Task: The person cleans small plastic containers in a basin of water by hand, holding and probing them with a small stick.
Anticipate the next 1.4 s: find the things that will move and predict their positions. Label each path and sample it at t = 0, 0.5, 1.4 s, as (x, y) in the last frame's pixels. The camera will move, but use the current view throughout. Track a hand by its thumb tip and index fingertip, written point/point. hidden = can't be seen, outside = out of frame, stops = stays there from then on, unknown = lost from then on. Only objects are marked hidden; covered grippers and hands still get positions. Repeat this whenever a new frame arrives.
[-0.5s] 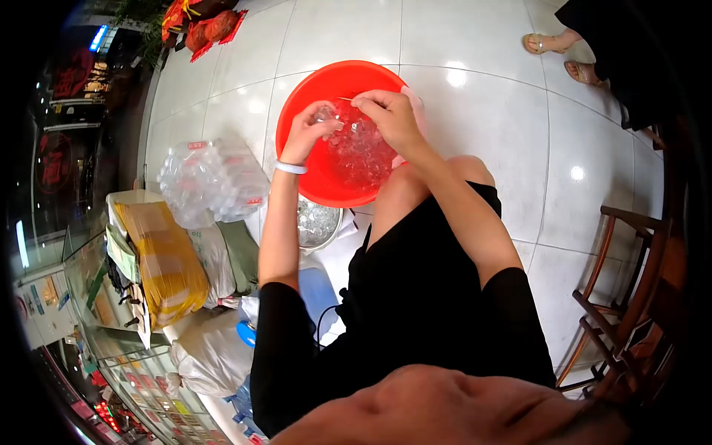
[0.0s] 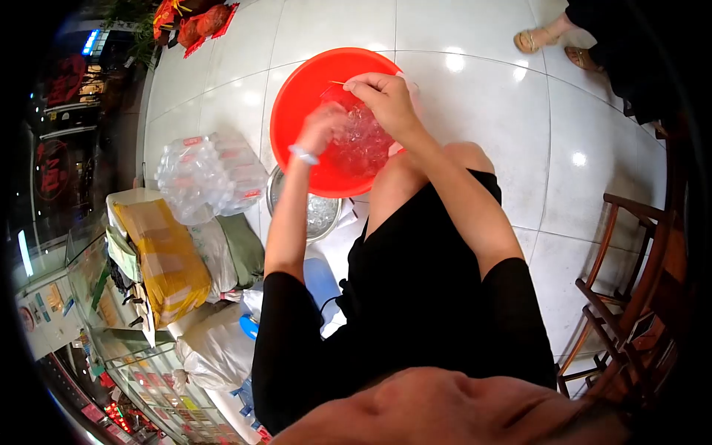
small clear plastic container: (330, 116) (326, 120) (314, 133)
left hand: (341, 135)/(340, 127) (347, 141)/(342, 135) (304, 122)/(329, 127)

